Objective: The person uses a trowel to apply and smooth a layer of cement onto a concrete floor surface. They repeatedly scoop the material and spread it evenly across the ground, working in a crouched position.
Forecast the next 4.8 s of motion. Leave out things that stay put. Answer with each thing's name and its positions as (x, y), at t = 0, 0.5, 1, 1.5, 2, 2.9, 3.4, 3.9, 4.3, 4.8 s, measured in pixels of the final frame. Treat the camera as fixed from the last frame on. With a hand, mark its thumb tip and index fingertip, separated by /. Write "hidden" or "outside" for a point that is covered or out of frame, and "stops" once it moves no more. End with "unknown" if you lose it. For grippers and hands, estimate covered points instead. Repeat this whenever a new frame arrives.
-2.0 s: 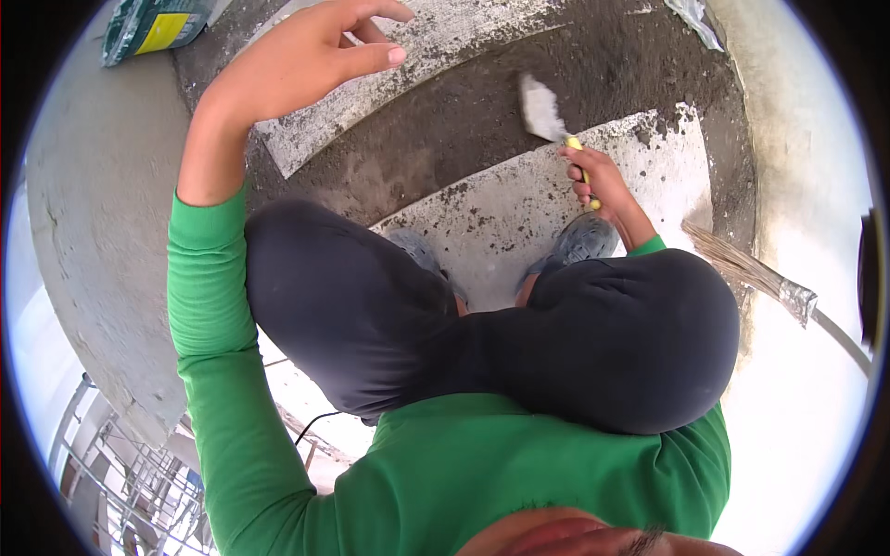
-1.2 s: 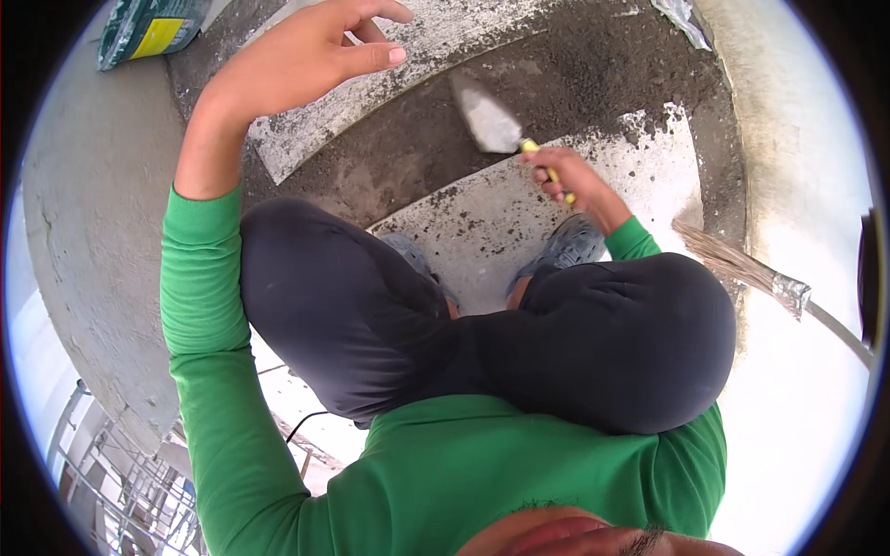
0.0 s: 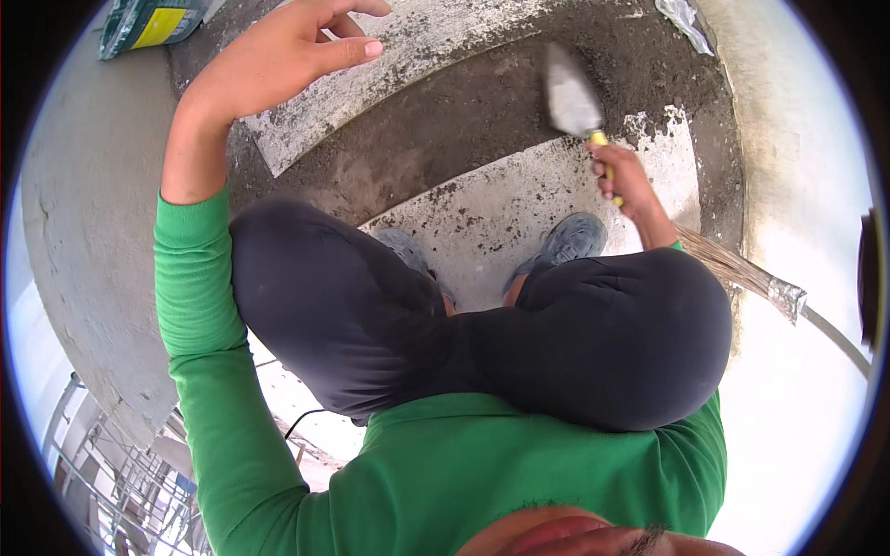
steel trowel with yellow and black handle: (580, 114) (591, 109) (442, 172) (515, 140) (530, 127) (605, 113) (707, 92) (580, 106) (598, 81) (667, 65)
left hand: (383, 47)/(389, 14) (376, 54)/(389, 24) (419, 57)/(431, 28) (401, 48)/(399, 24) (388, 50)/(387, 23) (375, 62)/(388, 35) (330, 69)/(345, 38) (387, 64)/(400, 39) (361, 61)/(370, 35) (349, 72)/(364, 45)
right hand: (586, 148)/(581, 151) (622, 139)/(606, 141) (481, 189)/(483, 194) (546, 165)/(539, 174) (564, 150)/(557, 163) (632, 134)/(630, 151) (717, 117)/(708, 127) (611, 116)/(613, 130) (626, 97)/(621, 113) (685, 91)/(674, 103)

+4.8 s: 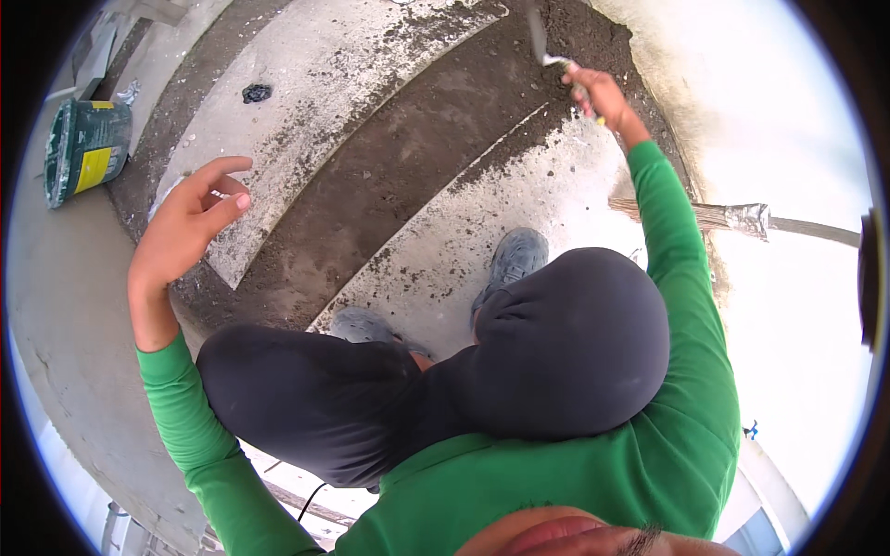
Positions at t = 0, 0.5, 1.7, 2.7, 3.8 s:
steel trowel with yellow and black handle: (542, 53) (576, 141) (472, 142) (454, 150) (504, 96)
left hand: (244, 199)/(251, 167) (274, 189)/(280, 159) (295, 207)/(299, 174) (296, 191)/(299, 158) (291, 205)/(295, 173)
right hand: (569, 70)/(563, 86) (613, 155)/(608, 166) (512, 140)/(516, 152) (498, 144)/(499, 153) (545, 92)/(543, 102)

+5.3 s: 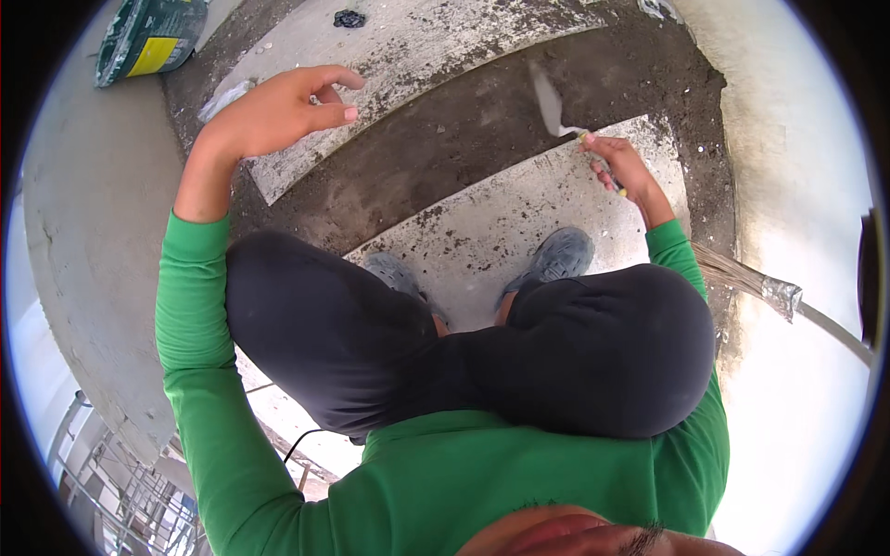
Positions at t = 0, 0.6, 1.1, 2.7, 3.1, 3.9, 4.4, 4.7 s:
steel trowel with yellow and black handle: (553, 118) (578, 118) (549, 128) (593, 96) (638, 102) (538, 79) (444, 110) (492, 120)
left hand: (350, 113)/(358, 87) (356, 112)/(362, 84) (352, 118)/(361, 91) (352, 119)/(358, 90) (391, 121)/(393, 89) (538, 128)/(531, 140) (427, 140)/(421, 139) (473, 143)/(456, 141)
right hand: (585, 138)/(580, 157) (608, 135)/(617, 139) (586, 146)/(598, 144) (631, 114)/(642, 122) (652, 123)/(656, 120) (539, 148)/(545, 129) (657, 162)/(677, 161) (652, 162)/(673, 159)

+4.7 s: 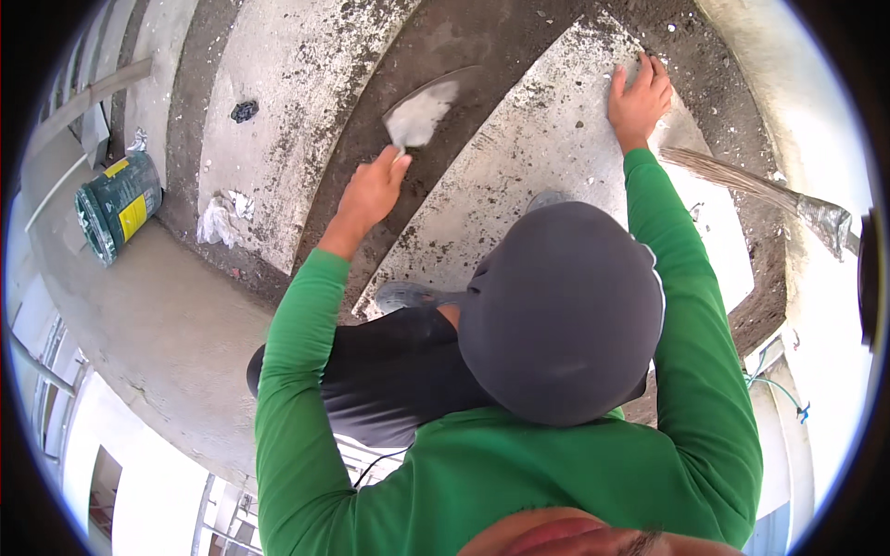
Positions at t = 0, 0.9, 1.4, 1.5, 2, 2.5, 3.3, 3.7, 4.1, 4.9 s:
steel trowel with yellow and black handle: (413, 122) (399, 138) (395, 115) (397, 142) (420, 75) (445, 84) (386, 115) (369, 119) (387, 125) (465, 91)
left hand: (403, 159)/(393, 160) (388, 161)/(377, 171) (385, 142)/(368, 154) (387, 164)/(371, 175) (407, 112)/(391, 126) (431, 118)/(423, 143) (382, 143)/(378, 169) (367, 150)/(361, 171) (381, 157)/(375, 180) (454, 112)/(435, 139)

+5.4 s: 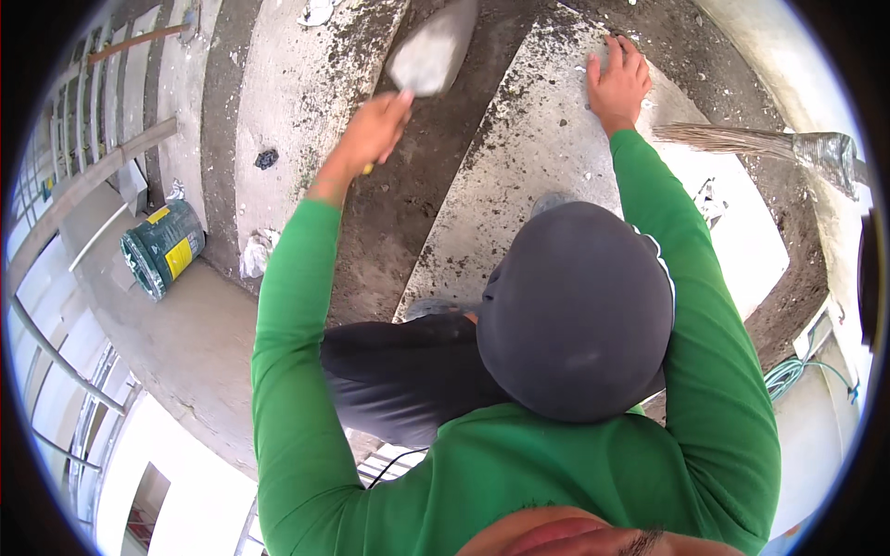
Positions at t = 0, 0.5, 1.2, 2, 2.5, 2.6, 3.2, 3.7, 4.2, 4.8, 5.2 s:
steel trowel with yellow and black handle: (423, 67) (481, 37) (473, 48) (349, 100) (355, 101) (357, 125) (334, 118) (338, 135) (370, 156) (429, 167) (438, 143)
small dark stone: hidden hidden hidden hidden hidden hidden (393, 122) (393, 122) (491, 78) (621, 46) (609, 38)
left hand: (415, 91)/(407, 120) (467, 44)/(457, 71) (481, 79)/(483, 104) (377, 131)/(362, 137) (376, 128)/(366, 143) (378, 151)/(369, 164) (364, 147)/(361, 160) (370, 164)/(361, 172) (398, 189)/(386, 193) (426, 199)/(418, 203) (438, 175)/(426, 183)

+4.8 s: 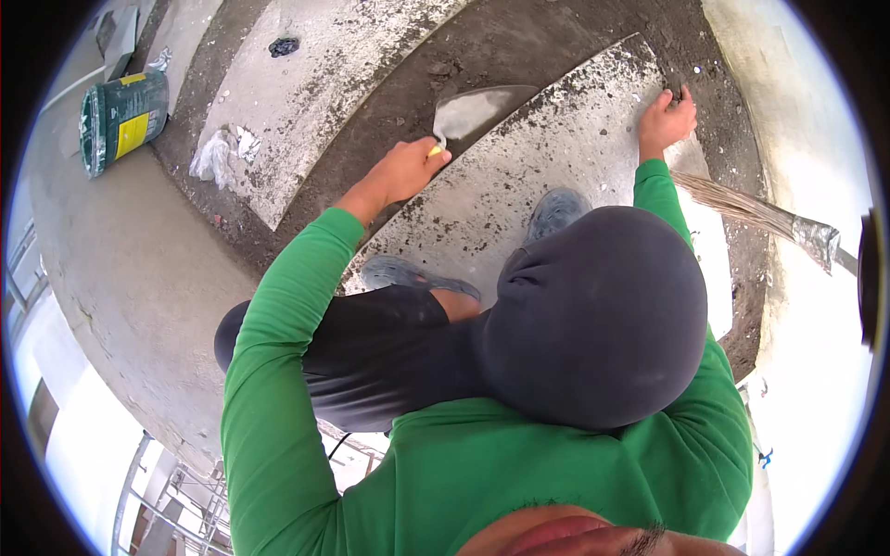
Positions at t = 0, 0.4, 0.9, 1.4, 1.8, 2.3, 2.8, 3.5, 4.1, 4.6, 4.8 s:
steel trowel with yellow and black handle: (463, 118) (485, 99) (494, 32) (538, 17) outside (533, 53) (549, 12) (541, 48) (580, 27) (528, 29) outside
small dark stone: (674, 100) (668, 89) hidden hidden hidden (659, 91) stops
left hand: (447, 147)/(431, 150) (473, 128)/(451, 133) (493, 77)/(472, 78) (547, 47)/(543, 60) (601, 16)/(591, 23) (513, 85)/(507, 63) (537, 40)/(528, 47) (522, 62)/(509, 75) (566, 43)/(550, 52) (491, 51)/(486, 37) (523, 4)/outside

